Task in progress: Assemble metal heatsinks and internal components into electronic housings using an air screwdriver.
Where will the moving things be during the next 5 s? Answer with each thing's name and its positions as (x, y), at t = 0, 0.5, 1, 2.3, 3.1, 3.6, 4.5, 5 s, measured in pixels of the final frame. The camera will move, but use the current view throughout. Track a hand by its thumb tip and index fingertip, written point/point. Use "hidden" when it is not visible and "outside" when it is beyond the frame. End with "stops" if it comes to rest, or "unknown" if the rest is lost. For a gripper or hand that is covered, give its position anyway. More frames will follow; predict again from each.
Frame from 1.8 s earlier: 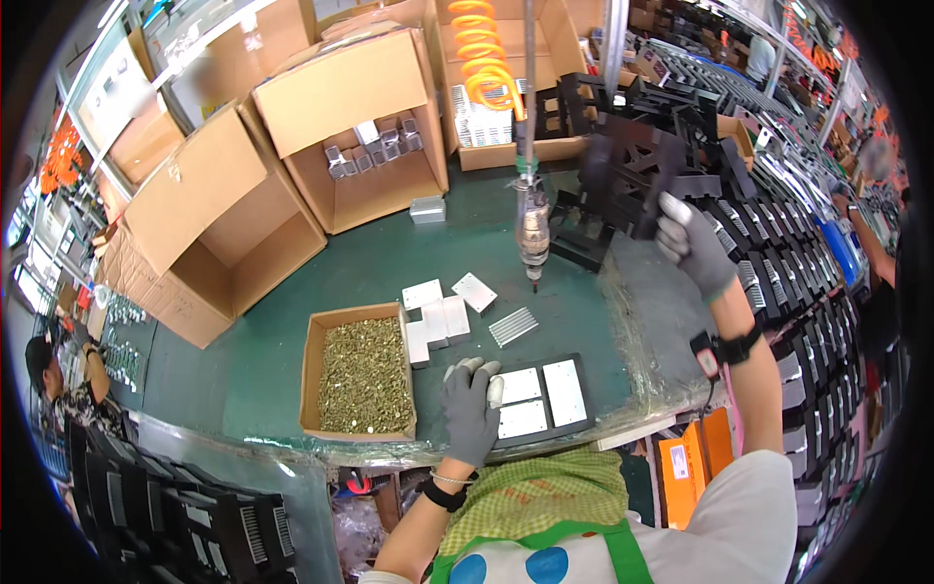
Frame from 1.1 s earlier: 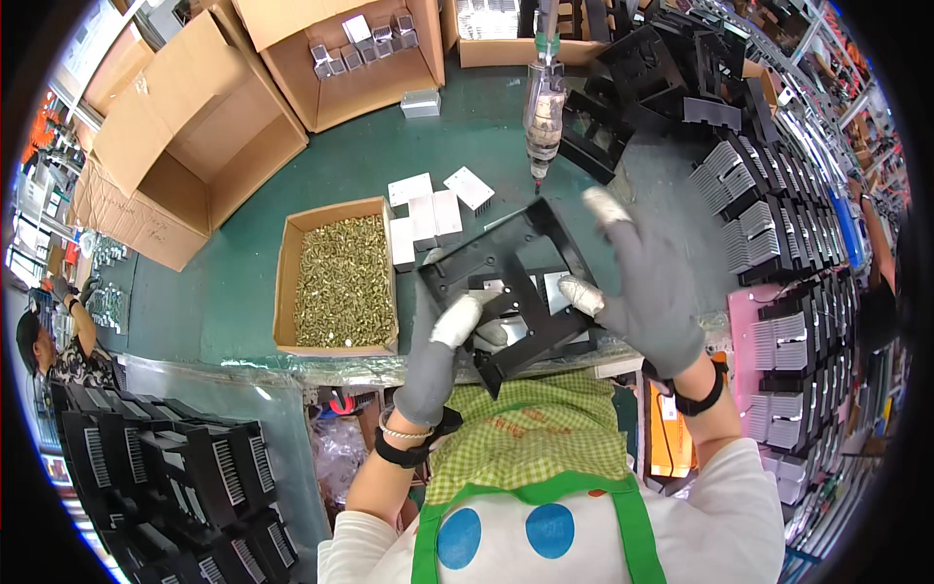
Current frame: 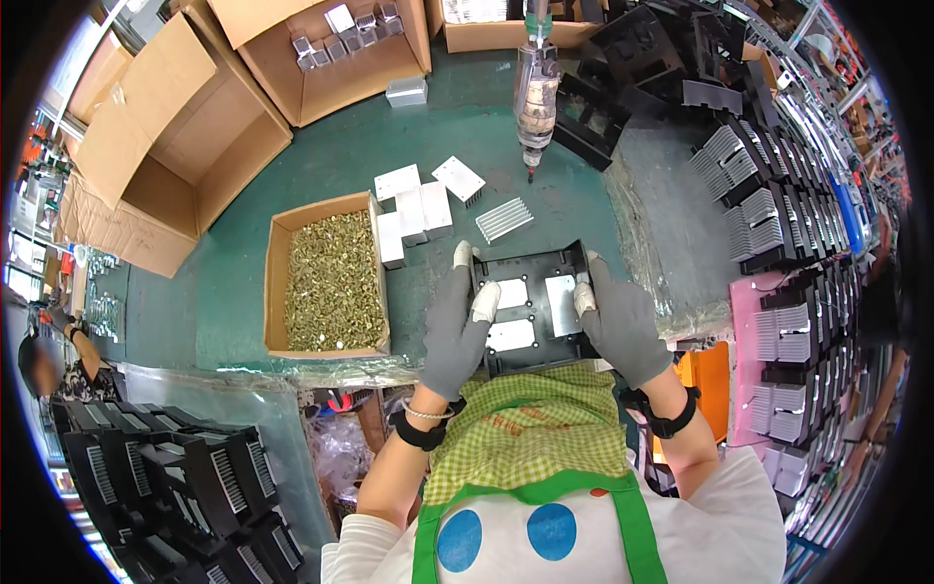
air screwdriver: (536, 99) (536, 99) (536, 99) (697, 295) (703, 383) (668, 379) (660, 380) (673, 363)
handful of brass screws: hidden hidden (350, 300) hidden (527, 411) stops
left hand: (493, 288)/(465, 250) (486, 284)/(462, 245) (368, 316)/(348, 282) (449, 407)/(463, 401) (526, 373)/(554, 400) stops
right hand: (583, 289)/(592, 257) (578, 286)/(592, 252) (561, 124)/(580, 79) (633, 356)/(611, 287) (616, 429)/(611, 348) (637, 396)/(623, 352) (643, 384)/(615, 332) (611, 362)/(581, 332)

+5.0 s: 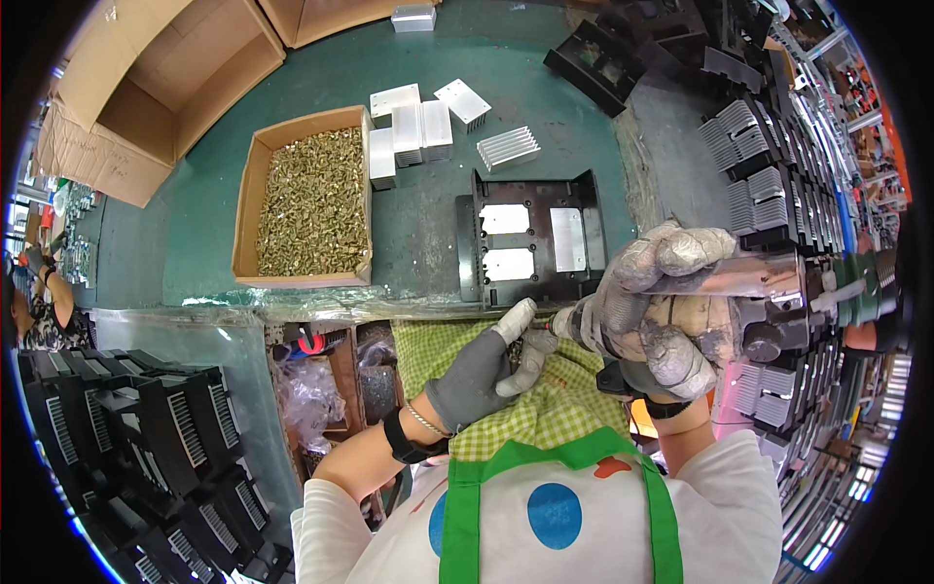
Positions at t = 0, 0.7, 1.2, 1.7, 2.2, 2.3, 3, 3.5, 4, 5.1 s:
air screwdriver: (692, 312) (705, 313) (711, 315) (713, 314) (714, 315) (719, 314) (718, 320) (715, 330) (689, 281) (711, 312)
left hand: (520, 308)/(554, 344) (524, 312)/(549, 338) (527, 311)/(554, 345) (522, 306)/(539, 353) (521, 307)/(554, 347) (522, 309)/(555, 344) (521, 308)/(520, 376) (525, 314)/(543, 361) (351, 380)/(365, 394) (530, 329)/(548, 335)
right hand: (619, 308)/(586, 273) (696, 307)/(656, 227) (664, 326)/(631, 249) (658, 337)/(633, 258) (657, 345)/(638, 265) (658, 350)/(640, 268) (657, 360)/(646, 274) (659, 373)/(658, 286) (714, 311)/(696, 222) (737, 352)/(737, 269)

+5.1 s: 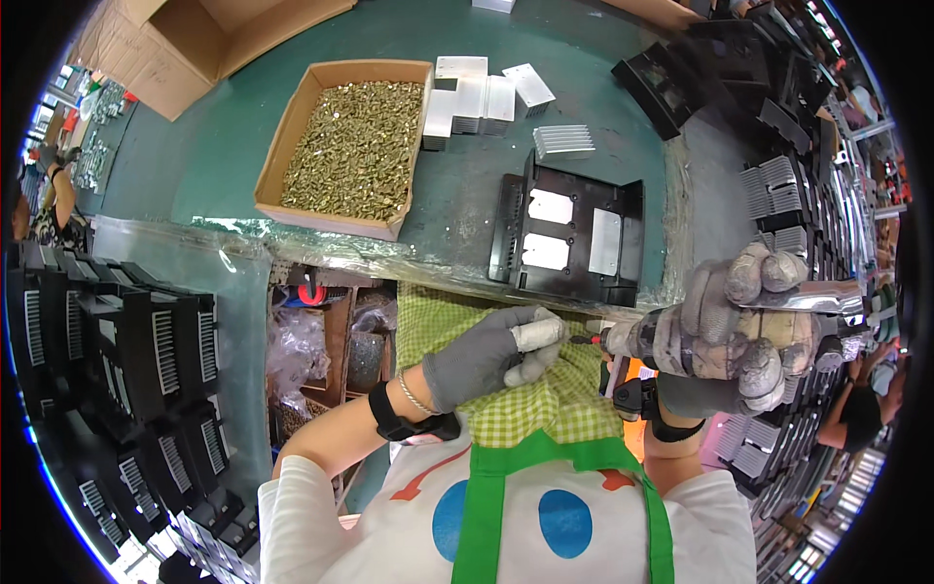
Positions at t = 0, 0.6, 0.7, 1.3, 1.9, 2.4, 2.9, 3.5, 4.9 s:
air screwdriver: (744, 334) (725, 328) (726, 322) (714, 287) (693, 265) (726, 273) (729, 343) (748, 293) (713, 270)
left hand: (554, 321)/(568, 332) (561, 323)/(572, 331) (560, 318)/(575, 330) (549, 318)/(574, 324) (567, 317)/(580, 327) (565, 320)/(576, 329) (563, 308)/(577, 345) (554, 305)/(581, 327) (532, 317)/(543, 325)
right hand: (762, 377)/(780, 295) (717, 369)/(752, 267) (713, 371)/(752, 266) (682, 305)/(701, 228) (631, 276)/(659, 198) (679, 309)/(708, 214) (684, 364)/(721, 254) (725, 301)/(756, 234) (660, 320)/(681, 209)

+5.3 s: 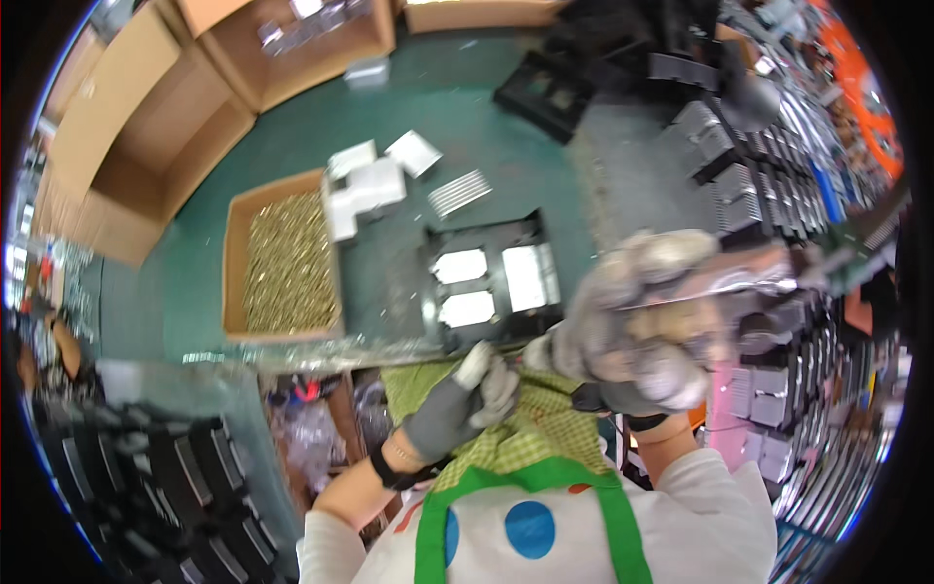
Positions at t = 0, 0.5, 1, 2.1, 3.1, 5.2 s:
air screwdriver: (674, 318) (661, 336) (645, 301) (575, 194) (596, 238) (644, 339)
left hand: (475, 348)/(488, 396) (484, 337)/(496, 395) (486, 339)/(537, 360) (497, 358)/(513, 347) (510, 294)/(533, 324) (480, 344)/(506, 368)
right hand: (659, 375)/(627, 287) (595, 390)/(576, 315) (588, 304)/(590, 236) (510, 210)/(508, 145) (643, 204)/(608, 174) (623, 346)/(648, 229)

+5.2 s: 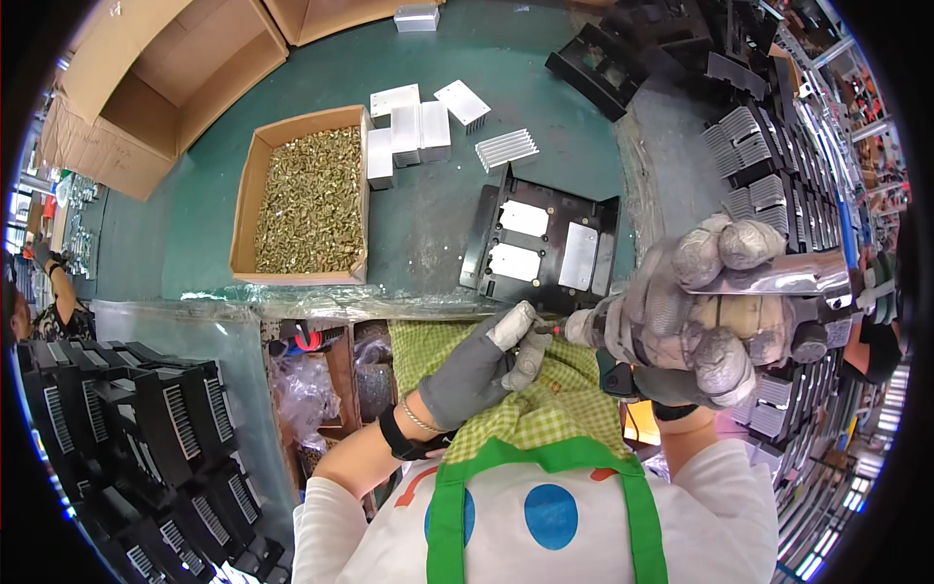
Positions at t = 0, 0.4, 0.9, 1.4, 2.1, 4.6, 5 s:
air screwdriver: (718, 314) (705, 334) (681, 257) (600, 230) (704, 284) (651, 312) (632, 163)
left hand: (517, 307)/(539, 335) (509, 305)/(544, 335) (557, 322)/(580, 324) (500, 340)/(520, 336) (512, 296)/(544, 328) (478, 283)/(506, 308) (439, 304)/(468, 279)
right hand: (696, 319)/(732, 206) (684, 351)/(710, 250) (669, 237)/(661, 170) (567, 245)/(545, 200) (702, 293)/(706, 192) (631, 431)/(667, 283) (580, 171)/(588, 93)

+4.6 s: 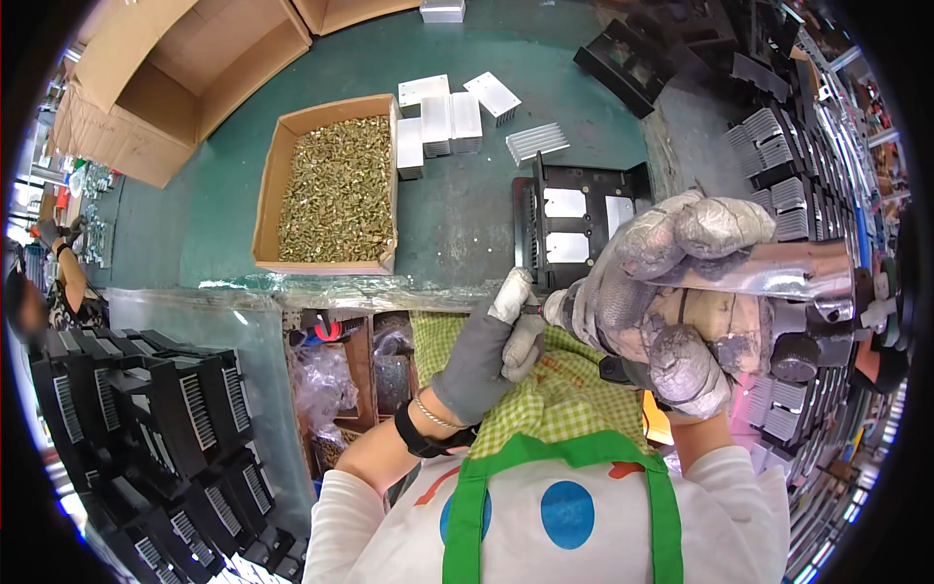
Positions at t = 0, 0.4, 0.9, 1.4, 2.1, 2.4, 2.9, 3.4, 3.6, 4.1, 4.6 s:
black metal housing: (591, 223) (591, 223) (591, 223) (591, 223) (591, 223) (591, 223) (591, 223) (591, 223) (591, 223) (598, 225) (559, 194)
air screwdriver: (703, 307) (683, 161) (645, 146) (698, 169) (698, 285) (690, 129) (598, 93) (716, 23) (649, 65) (507, 4) (507, 4)
left hand: (510, 276)/(536, 302) (469, 296)/(498, 272) (463, 295)/(495, 290) (479, 289)/(509, 283) (505, 278)/(533, 291) (477, 267)/(527, 282) (344, 225)/(390, 215) (330, 202)/(323, 169) (445, 188)/(405, 142) (551, 185)/(540, 157) (528, 197)/(544, 158)
right hand: (670, 425)/(715, 280) (621, 167)/(627, 89) (647, 149)/(597, 97) (644, 213)/(616, 89) (626, 396)/(647, 295) (602, 132)/(627, 71) (528, 105)/(551, 69) (646, 64)/(646, 42) (656, 85)/(652, 72) (700, 153)/(656, 137) (704, 70)/(691, 107)

